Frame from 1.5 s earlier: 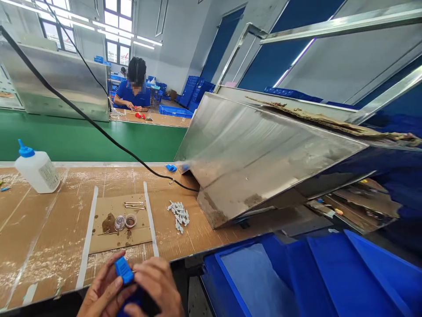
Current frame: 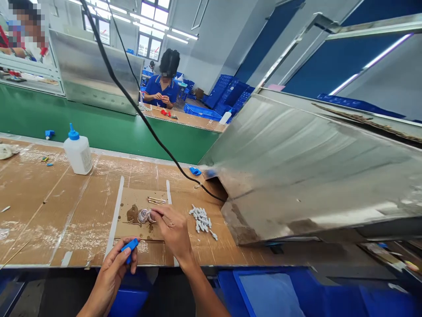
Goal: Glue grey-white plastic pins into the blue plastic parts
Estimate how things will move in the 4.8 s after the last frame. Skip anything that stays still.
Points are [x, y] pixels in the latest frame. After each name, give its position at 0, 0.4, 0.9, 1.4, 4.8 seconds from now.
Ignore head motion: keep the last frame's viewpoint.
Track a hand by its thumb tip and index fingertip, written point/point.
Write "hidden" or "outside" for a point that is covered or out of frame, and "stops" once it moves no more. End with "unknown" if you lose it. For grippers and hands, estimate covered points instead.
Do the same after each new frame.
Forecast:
blue plastic part: [130, 248] [103, 242] [96, 237] [119, 244] [42, 129]
grey-white plastic pin: [151, 214] [143, 213] [148, 218] [144, 245] hidden
left hand: [130, 245]/[136, 240] [124, 247]/[130, 243] [123, 239]/[127, 238] [132, 245]/[136, 242] [109, 217]/[113, 219]
right hand: [155, 213]/[149, 210] [146, 211]/[140, 211] [152, 215]/[148, 214] [151, 247]/[148, 244] unknown

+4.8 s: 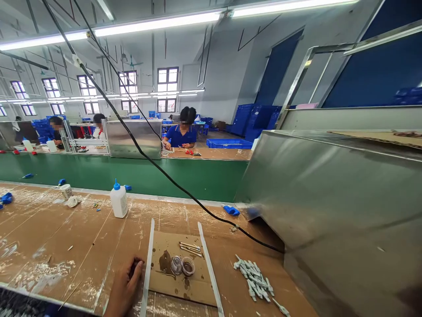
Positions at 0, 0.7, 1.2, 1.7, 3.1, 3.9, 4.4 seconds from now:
blue plastic part: hidden hidden [181, 301] [180, 293] [163, 289] [159, 288] [161, 293]
grey-white plastic pin: [282, 309] [282, 309] [282, 309] [281, 306] [187, 262] [175, 260] [177, 263]

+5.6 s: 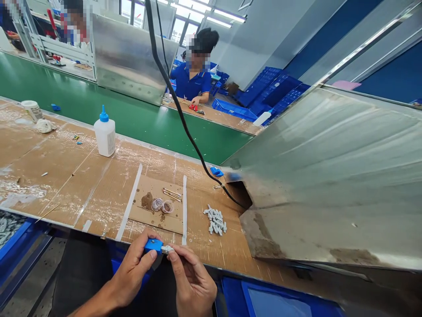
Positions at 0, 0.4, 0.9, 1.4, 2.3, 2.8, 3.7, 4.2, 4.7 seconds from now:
blue plastic part: [154, 246] [151, 258] [143, 229] [141, 142] [164, 120] stops
grey-white plastic pin: [167, 250] [161, 261] [155, 232] [157, 186] [160, 118] [160, 118] [160, 118] [160, 118] hidden
left hand: [155, 249]/[161, 245] [147, 265]/[157, 256] [136, 225]/[140, 220] [130, 145]/[139, 145] [114, 188]/[133, 187] [155, 220]/[184, 239] [149, 224]/[183, 242] [152, 225]/[190, 253] [152, 222]/[191, 252]
right hand: [170, 255]/[171, 248] [163, 269]/[162, 262] [164, 249]/[164, 238] [212, 237]/[208, 229] [201, 240]/[198, 231] [183, 248]/[184, 237] [188, 249]/[188, 244] [193, 251]/[190, 251] [190, 254]/[186, 249]

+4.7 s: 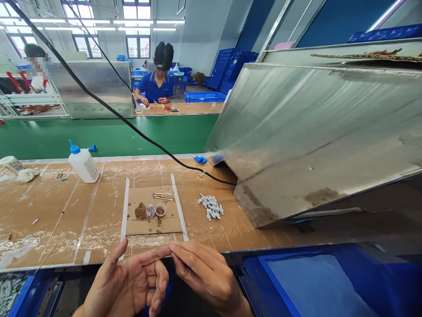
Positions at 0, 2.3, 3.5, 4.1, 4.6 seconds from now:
white glue bottle with blue nozzle: [84, 165] [86, 194] [127, 203] stops
left hand: [133, 235]/[173, 251] [92, 209]/[83, 188] [109, 208]/[114, 189] [108, 208]/[115, 187] [107, 205]/[112, 187]
right hand: [177, 253]/[169, 249] [208, 233]/[210, 229] [210, 232]/[209, 228] stops

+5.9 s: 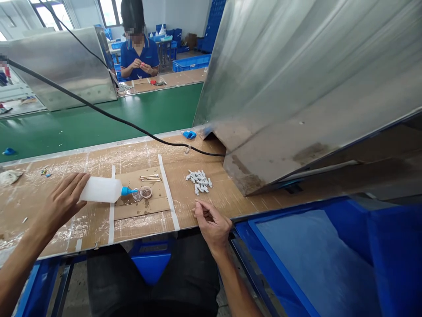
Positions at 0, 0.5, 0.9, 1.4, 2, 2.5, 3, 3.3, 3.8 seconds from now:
white glue bottle with blue nozzle: [104, 190] [104, 190] [109, 187] [113, 187] [112, 187] [109, 187] [111, 187] [108, 186] [99, 182]
left hand: [85, 194]/[92, 174] [86, 194]/[91, 175] [94, 195]/[96, 176] [94, 193]/[98, 174] [92, 193]/[98, 174] [96, 197]/[97, 177] [102, 200]/[99, 178] [106, 200]/[101, 178] [103, 199]/[99, 182]

